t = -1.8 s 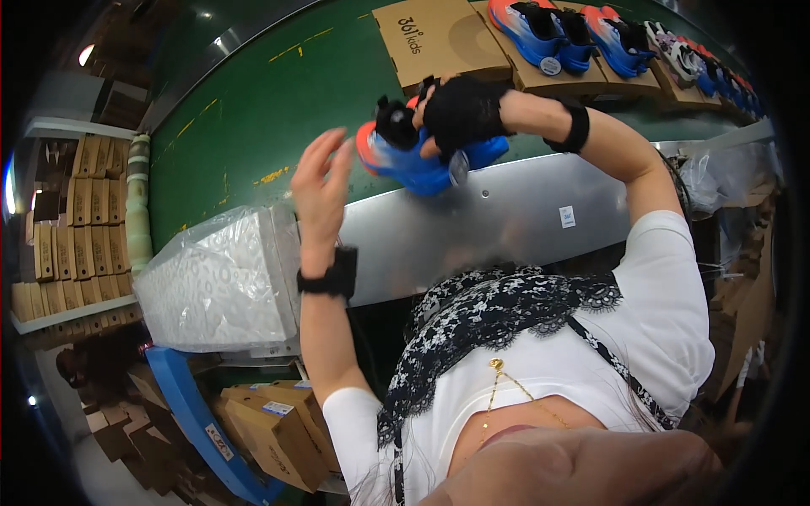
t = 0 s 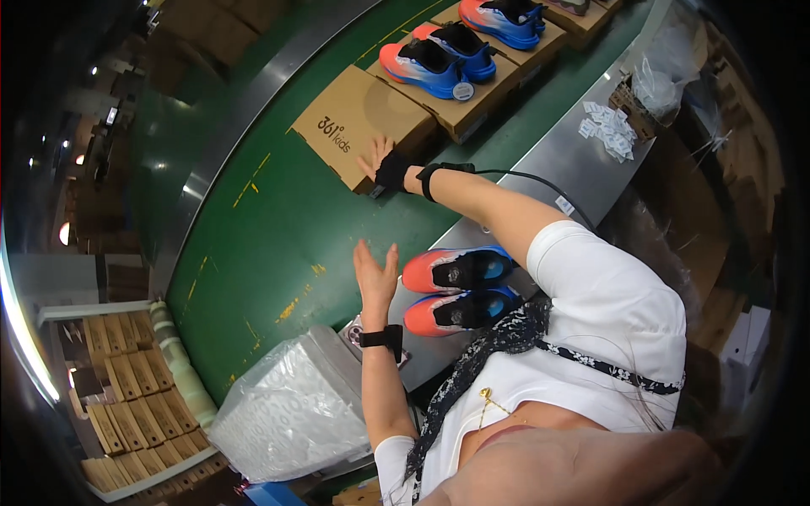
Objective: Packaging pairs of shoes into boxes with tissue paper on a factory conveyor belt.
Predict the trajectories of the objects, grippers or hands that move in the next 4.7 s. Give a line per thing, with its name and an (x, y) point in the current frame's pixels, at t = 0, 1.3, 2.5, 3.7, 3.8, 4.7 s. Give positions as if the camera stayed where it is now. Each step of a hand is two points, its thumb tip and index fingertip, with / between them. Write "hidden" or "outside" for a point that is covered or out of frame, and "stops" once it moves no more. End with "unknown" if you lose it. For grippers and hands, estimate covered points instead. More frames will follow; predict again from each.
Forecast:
brown cardboard shoebox: (363, 126) (366, 204) (378, 203) (368, 284) stops
white patterned tissue sheet: hidden hidden (262, 416) (376, 171) (378, 174) (378, 190)
small white desiccant packet: hidden (368, 190) (365, 207) hidden hidden hidden
left hand: (395, 248)/(362, 241) (285, 345)/(285, 339) (222, 420)/(227, 420) (308, 270)/(319, 275) (316, 266)/(328, 264) (348, 234)/(346, 226)
right hand: (371, 167)/(359, 156) (383, 197)/(371, 180) (413, 258)/(409, 252) (476, 166)/(484, 134) (488, 287)/(478, 264) (363, 245)/(359, 234)

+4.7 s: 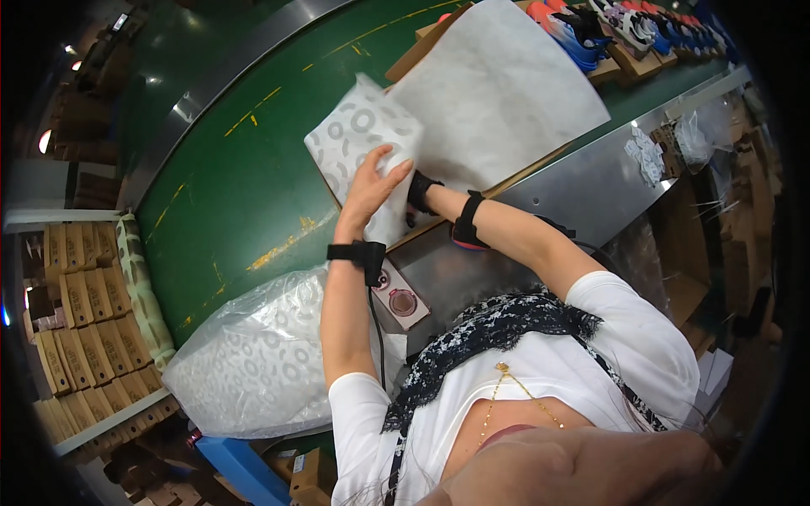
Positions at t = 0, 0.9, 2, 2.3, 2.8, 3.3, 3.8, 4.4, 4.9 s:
brown cardboard shoebox: (424, 225) (424, 225) (424, 140) (460, 148) (404, 156) (373, 176) (250, 265) (336, 496) (327, 467)
blue and orange sneaker: hidden (424, 227) (350, 197) (343, 194) (388, 168) hidden hidden hidden hidden
blue and orange sneaker: (414, 80) (414, 80) (414, 80) (414, 80) (414, 80) (414, 80) (414, 80) (425, 60) (414, 138)
blue and orange sneaker: hidden hidden hidden hidden (462, 56) (462, 56) (462, 56) (421, 32) (451, 89)
white patterned tissue sheet: (449, 126) (382, 121) (382, 121) (382, 121) (382, 121) hidden hidden hidden hidden
left hand: (379, 173)/(373, 166) (425, 255)/(410, 221) (353, 255)/(333, 224) (350, 258)/(330, 227) (392, 181)/(397, 184) (349, 218)/(353, 219) (241, 312)/(254, 283) (371, 483)/(369, 464) (298, 424)/(298, 421)
right hand: (375, 194)/(370, 183) (447, 205)/(428, 171) (461, 205)/(466, 209) (462, 210)/(467, 214) (457, 224)/(460, 207) (460, 207)/(432, 198) (423, 96)/(404, 60) (436, 64)/(443, 43) (440, 132)/(441, 101)

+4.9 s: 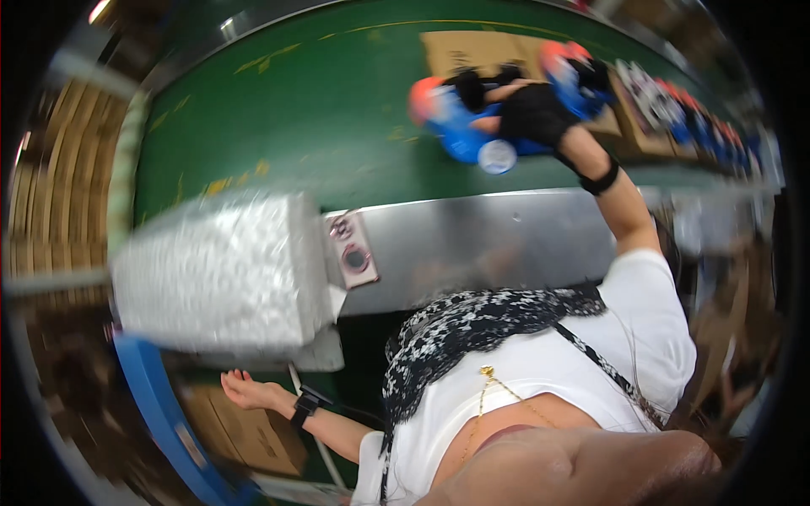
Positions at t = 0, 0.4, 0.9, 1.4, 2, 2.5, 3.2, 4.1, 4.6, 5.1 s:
brown cardboard shoebox: (475, 53) (475, 53) (475, 53) (447, 95) (481, 108) (566, 111) (493, 109) (565, 123) (695, 179) (695, 179)
blue and orange sneaker: (458, 120) (450, 237) (451, 241) (449, 269) stops
blue and orange sneaker: (509, 91) (464, 166) (483, 221) (479, 247) stops
white patterned tissue sheet: hidden hidden hidden hidden hidden hidden hidden hidden (358, 125) (525, 86)
small white desiccant packet: hidden hidden hidden hidden hidden hidden (598, 216) (499, 152) (499, 152) hidden
left hand: (230, 374)/(230, 371) (441, 166)/(437, 147) (445, 193)/(447, 184) (414, 120)/(395, 110) (452, 137)/(434, 112) (562, 132)/(531, 99) (367, 155)/(352, 146) (222, 188)/(218, 179) (286, 113)/(280, 108) (428, 141)/(413, 103)
right hand: (481, 127)/(491, 101) (457, 249)/(468, 224) (453, 272)/(456, 258) (534, 182)/(536, 188) (605, 141)/(599, 155) (566, 165)/(576, 139) (577, 219)/(584, 216) (427, 172)/(437, 135) (446, 190)/(453, 132) (594, 126)/(604, 100)

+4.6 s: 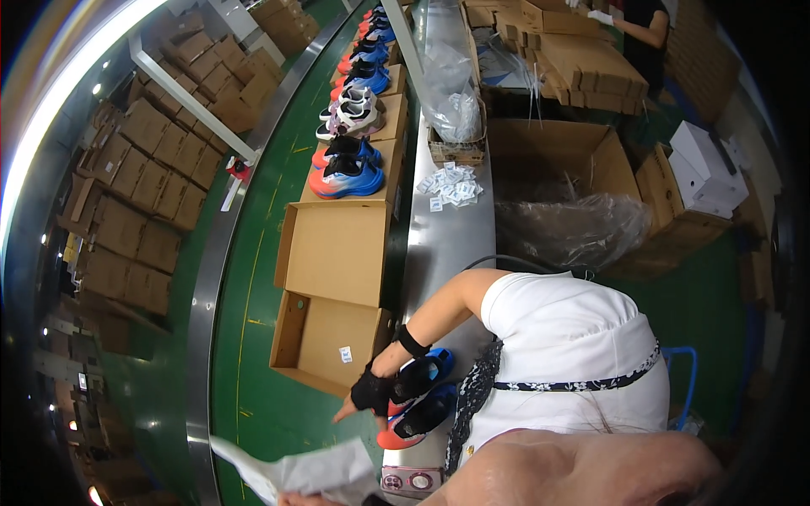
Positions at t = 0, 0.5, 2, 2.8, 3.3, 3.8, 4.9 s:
brown cardboard shoebox: (332, 301) (332, 301) (332, 301) (332, 301) (332, 301) (332, 301) (313, 362)
blue and orange sneaker: (419, 419) (419, 419) (419, 419) (397, 388) (358, 409) (365, 417) (319, 378)
blue and orange sneaker: (421, 376) (421, 376) (321, 350) hidden hidden hidden hidden
white patterned tissue sheet: (297, 471) (294, 350) (314, 333) (301, 360) (301, 360) (296, 368) (319, 343)
left hand: (285, 472)/(281, 469) (331, 389)/(302, 389) (329, 441)/(324, 441) (399, 385)/(380, 380) (377, 430)/(355, 421) (382, 438)/(360, 426) (332, 410)/(340, 404)
right hand: (355, 414)/(323, 388) (342, 242)/(321, 225) (338, 353)/(346, 341) (437, 362)/(398, 365) (307, 379)/(296, 378) (320, 420)/(326, 420) (361, 351)/(365, 343)

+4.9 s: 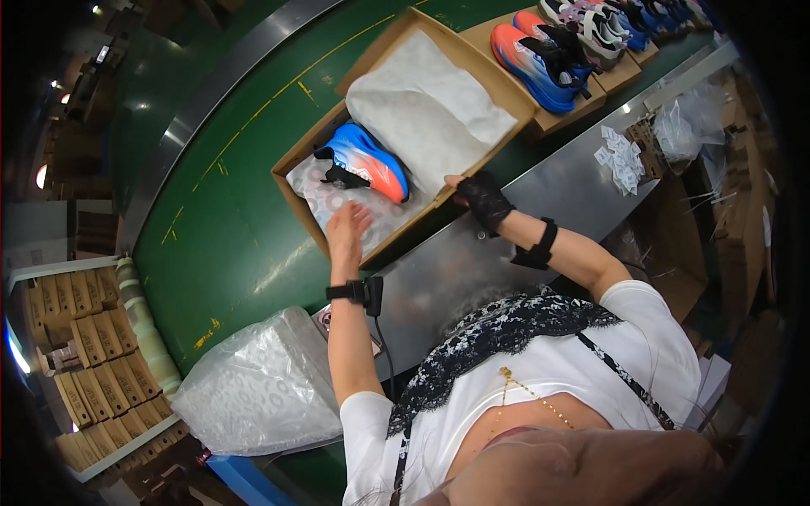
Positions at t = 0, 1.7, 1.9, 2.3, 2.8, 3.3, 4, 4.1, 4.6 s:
brown cardboard shoebox: (551, 99) (551, 99) (551, 99) (551, 99) (551, 99) (459, 103) (425, 123) stops
blue and orange sneaker: (534, 68) (506, 76) (499, 142) (466, 253) (470, 294) stops
blue and orange sneaker: (557, 47) (535, 48) (543, 132) (465, 192) (469, 249) (463, 252) stops
left hand: (349, 204)/(359, 203) (320, 429)/(319, 419) (289, 324)/(291, 311) (419, 196)/(416, 195) (451, 229)/(444, 225) (453, 194)/(428, 162) (340, 243)/(332, 234) (304, 267)/(300, 259) (266, 362)/(264, 369)
right hand: (447, 182)/(450, 177) (520, 101)/(519, 73) (520, 148)/(516, 110) (489, 261)/(475, 229) (441, 223)/(439, 210) (441, 162)/(427, 139) (562, 170)/(561, 166) (556, 169)/(556, 164) (436, 221)/(420, 202)

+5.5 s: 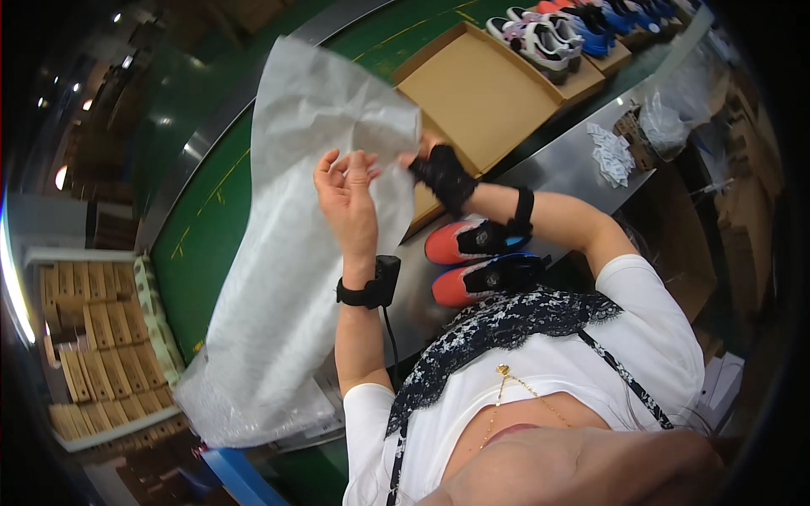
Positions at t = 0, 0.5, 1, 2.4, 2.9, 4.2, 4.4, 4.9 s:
brown cardboard shoebox: (475, 108) (475, 108) (475, 108) (475, 108) (475, 108) (412, 146) (377, 174) (377, 174)
blue and orange sneaker: (487, 280) (487, 280) (487, 280) (487, 280) (485, 235) (394, 171) hidden hidden
blue and orange sneaker: (476, 240) (476, 240) (477, 239) (396, 226) (396, 226) hidden hidden hidden
white patterned tissue sheet: (304, 228) (447, 134) (472, 138) (431, 135) (427, 133) (427, 133) hidden hidden
left hand: (354, 164)/(347, 154) (359, 224)/(324, 211) (354, 225)/(358, 228) (402, 185)/(396, 170) (465, 242)/(453, 215) (380, 191)/(390, 194) (327, 223)/(336, 219) (333, 209)/(355, 203)
right hand: (406, 155)/(412, 145) (601, 61)/(619, 65) (527, 254)/(526, 242) (441, 182)/(437, 155) (519, 254)/(493, 220) (454, 196)/(465, 184) (448, 209)/(431, 188) (428, 176)/(401, 161)

